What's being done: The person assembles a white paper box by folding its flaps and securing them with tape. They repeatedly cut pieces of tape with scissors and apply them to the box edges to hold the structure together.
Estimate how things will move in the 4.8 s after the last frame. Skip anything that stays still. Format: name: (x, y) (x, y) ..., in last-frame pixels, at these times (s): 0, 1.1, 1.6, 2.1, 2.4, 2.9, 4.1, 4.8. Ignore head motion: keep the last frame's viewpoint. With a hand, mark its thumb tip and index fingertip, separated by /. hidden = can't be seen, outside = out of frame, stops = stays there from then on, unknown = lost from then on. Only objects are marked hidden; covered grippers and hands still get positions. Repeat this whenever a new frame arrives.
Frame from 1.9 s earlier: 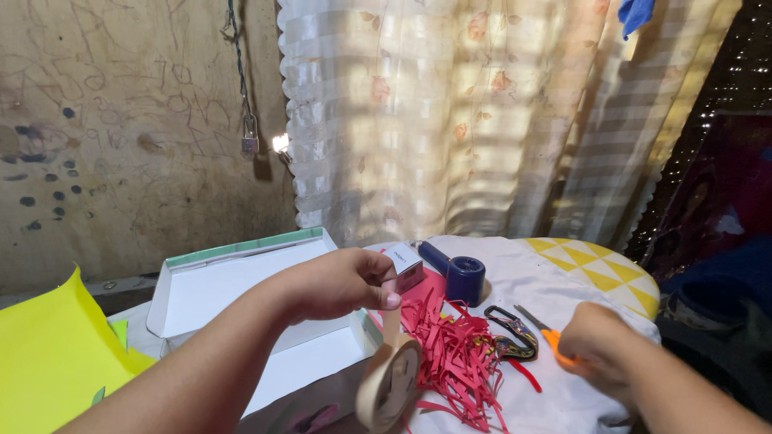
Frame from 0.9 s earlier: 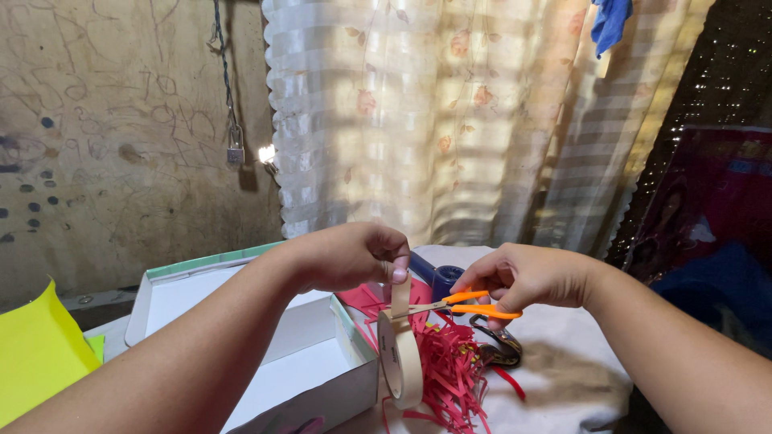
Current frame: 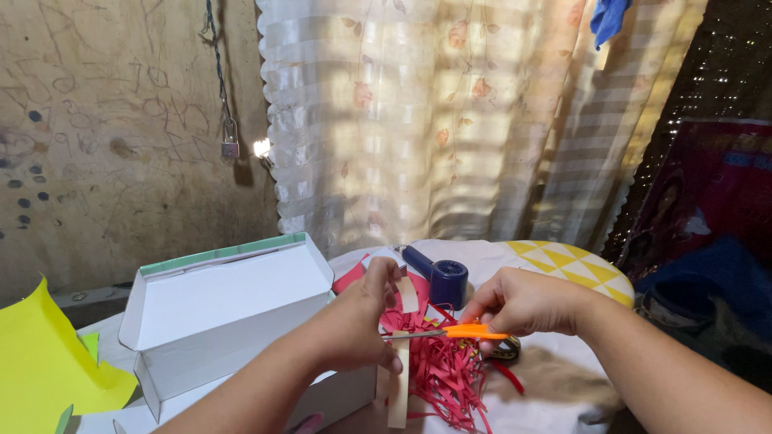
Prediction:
masking tape roll: (394, 380) (393, 379) (398, 383) (525, 283) (502, 298) (510, 301) stops
orange-handled scissors: (452, 332) (540, 329) (545, 334) stops
piece of masking tape: (408, 293) (396, 277) (389, 270) (312, 280) (304, 309) (317, 329) (327, 336) (326, 324)
left hand: (402, 370)/(395, 276) (399, 378)/(381, 272) (403, 365)/(368, 265) (298, 285)/(295, 287) (289, 313)/(291, 321) (312, 393)/(316, 366) (319, 385)/(334, 383) (340, 368)/(346, 371)
right hand: (488, 338)/(462, 330) (547, 339)/(558, 337) (396, 335)/(403, 348) (506, 280)/(522, 287) (486, 303)/(499, 298) (336, 308)/(343, 325) (345, 329)/(351, 324) (346, 322)/(351, 321)

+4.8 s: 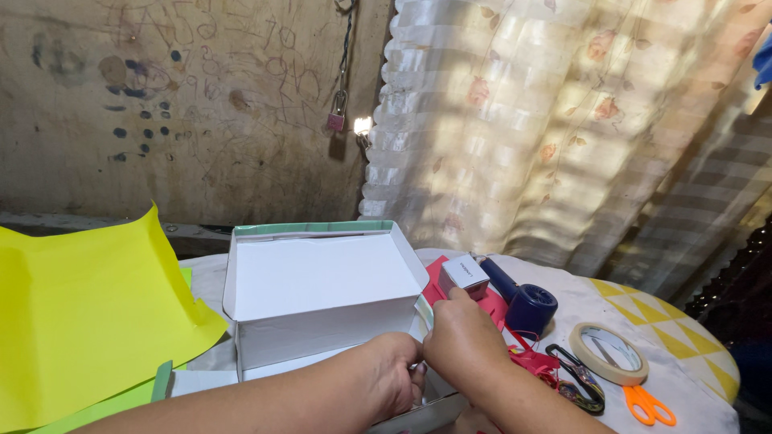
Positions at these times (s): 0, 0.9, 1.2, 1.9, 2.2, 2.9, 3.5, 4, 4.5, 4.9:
masking tape roll: (609, 353) (609, 353) (609, 353) (609, 353) (609, 353) (620, 351) (590, 321) (551, 300) (554, 288) (535, 299)
white paper box with green trim: (332, 328) (336, 328) (334, 326) (335, 325) (339, 331) (358, 323) (356, 329) stops
left hand: (423, 377)/(429, 382) (428, 355)/(430, 361) (430, 363)/(429, 366) (445, 365)/(452, 368) (443, 395)/(444, 397) (473, 342)/(453, 325) (626, 352)/(553, 259) (525, 246)/(528, 280) (558, 260)/(544, 275) (509, 249)/(498, 278)
right hand: (439, 332)/(442, 331) (448, 338)/(450, 322) (438, 338)/(446, 322) (439, 313)/(434, 335) (447, 321)/(431, 334) (639, 381)/(624, 360) (602, 273)/(580, 290) (578, 309)/(546, 295) (579, 330)/(540, 288) (540, 317)/(520, 316)

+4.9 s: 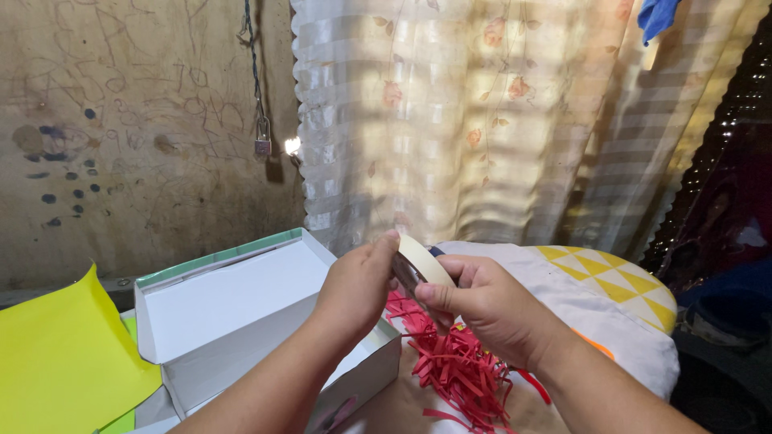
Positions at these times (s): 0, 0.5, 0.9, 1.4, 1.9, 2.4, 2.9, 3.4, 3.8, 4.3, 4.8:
masking tape roll: (422, 275) (397, 259) (413, 268) (410, 278) (411, 279) (412, 278) (408, 282) (417, 290) (430, 353) (432, 396) (410, 403)
left hand: (395, 235)/(404, 264) (356, 232)/(412, 271) (385, 248)/(387, 263) (392, 272)/(389, 273) (391, 281)/(388, 281) (395, 282)/(388, 285) (381, 266)/(379, 271) (398, 266)/(394, 276) (374, 263)/(368, 265) (374, 279)/(365, 280) (381, 301)/(365, 296)
right hand: (419, 289)/(410, 293) (419, 272)/(409, 278) (410, 277)/(415, 292) (402, 301)/(414, 296) (395, 310)/(413, 304) (398, 303)/(415, 297) (398, 301)/(409, 298) (399, 305)/(405, 315) (399, 297)/(421, 337) (404, 336)/(421, 372) (456, 324)/(455, 346)

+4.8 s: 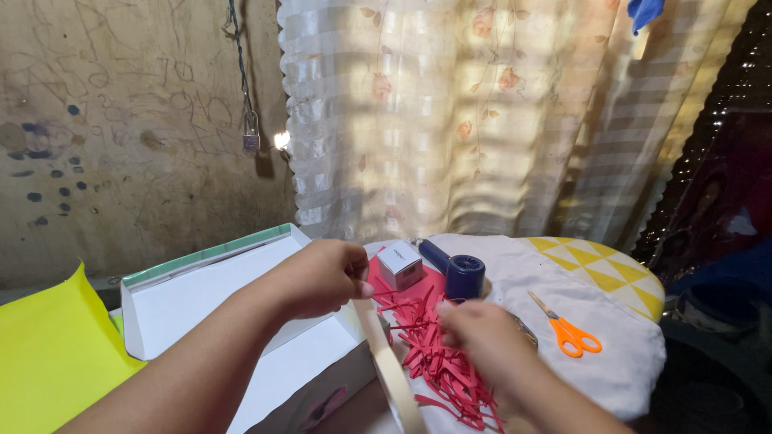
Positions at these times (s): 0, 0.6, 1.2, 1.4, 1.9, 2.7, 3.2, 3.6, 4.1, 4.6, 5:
masking tape roll: (399, 392) (382, 385) (387, 381) (388, 382) (391, 382) (399, 382) (399, 380) (397, 387) (418, 348) (540, 294) (543, 299)
orange-handled scissors: (567, 330) (572, 328) (464, 348) (443, 343) (447, 344) (491, 324) (564, 324) (562, 332) stops
piece of masking tape: hidden hidden hidden hidden hidden (387, 258) (385, 262) (381, 261) (361, 261) (338, 288) (357, 297)
left hand: (371, 292)/(356, 288) (383, 294)/(367, 286) (397, 297)/(390, 286) (401, 298)/(390, 285) (401, 298)/(391, 284) (401, 345)/(374, 262) (405, 347)/(373, 261) (406, 351)/(365, 260) (368, 287)/(341, 261) (317, 296)/(319, 302) (339, 304)/(336, 312)
right hand: (447, 314)/(447, 335) (590, 336)/(596, 330) (498, 383)/(488, 359) (472, 369)/(473, 354) (484, 363)/(477, 357) (518, 341)/(513, 340) (576, 334)/(580, 340) (431, 314)/(435, 329) (450, 329)/(447, 331) (542, 309)/(544, 303) (388, 284)/(391, 298)

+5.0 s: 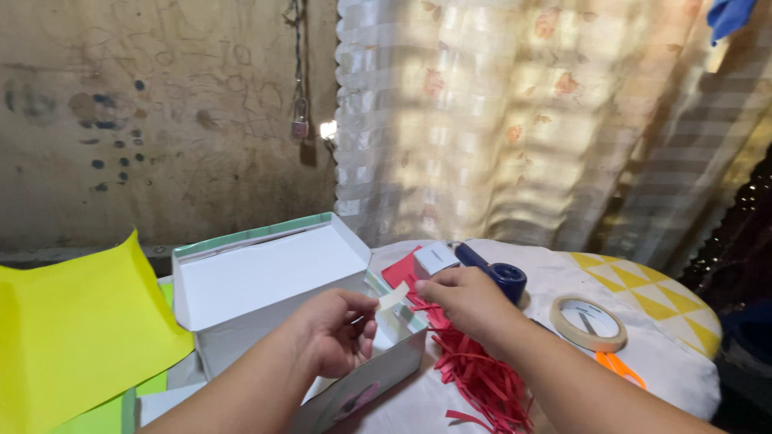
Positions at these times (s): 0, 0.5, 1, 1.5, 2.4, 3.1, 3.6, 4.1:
piece of masking tape: (393, 297) (392, 316) (409, 329) (410, 330) (418, 329) hidden hidden hidden
left hand: (374, 301)/(370, 309) (385, 331)/(381, 337) (408, 338)/(401, 344) (409, 340)/(404, 346) (415, 344)/(419, 346) (402, 316)/(406, 318) (426, 346)/(423, 347) (434, 357)/(438, 361)
right hand: (428, 287)/(427, 302) (402, 306)/(410, 315) (411, 313)/(418, 310) (412, 309)/(420, 309) (414, 319)/(419, 303) (426, 304)/(421, 304) (423, 317)/(416, 322) (411, 312)/(416, 323)

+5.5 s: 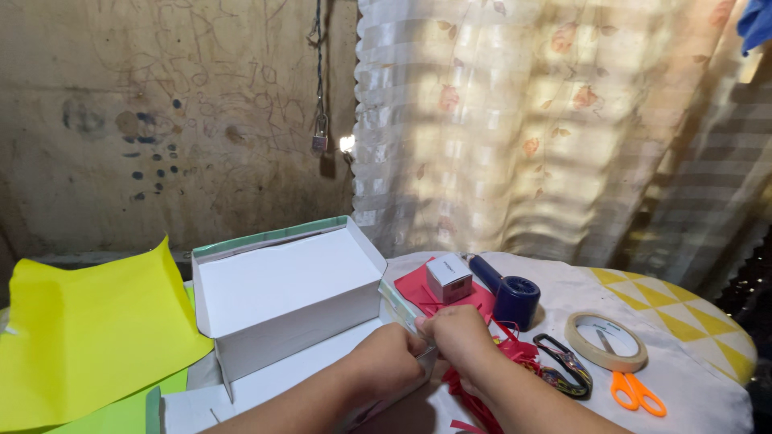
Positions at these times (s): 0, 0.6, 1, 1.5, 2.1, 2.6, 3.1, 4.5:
white paper box with green trim: (308, 323) (293, 368) (296, 367) (294, 357) (298, 356) (298, 349) (301, 355) (304, 385)
left hand: (419, 372)/(423, 377) (295, 351)/(302, 338) outside (200, 433)/(181, 398) (225, 422)/(196, 383) (252, 409)/(201, 400) (188, 429)/(204, 398) (213, 355)/(226, 344)
right hand: (419, 322)/(422, 336) (327, 350)/(339, 340) outside outside outside/(261, 426) (206, 392)/(211, 395) (204, 421)/(224, 416) (306, 430)/(330, 397)

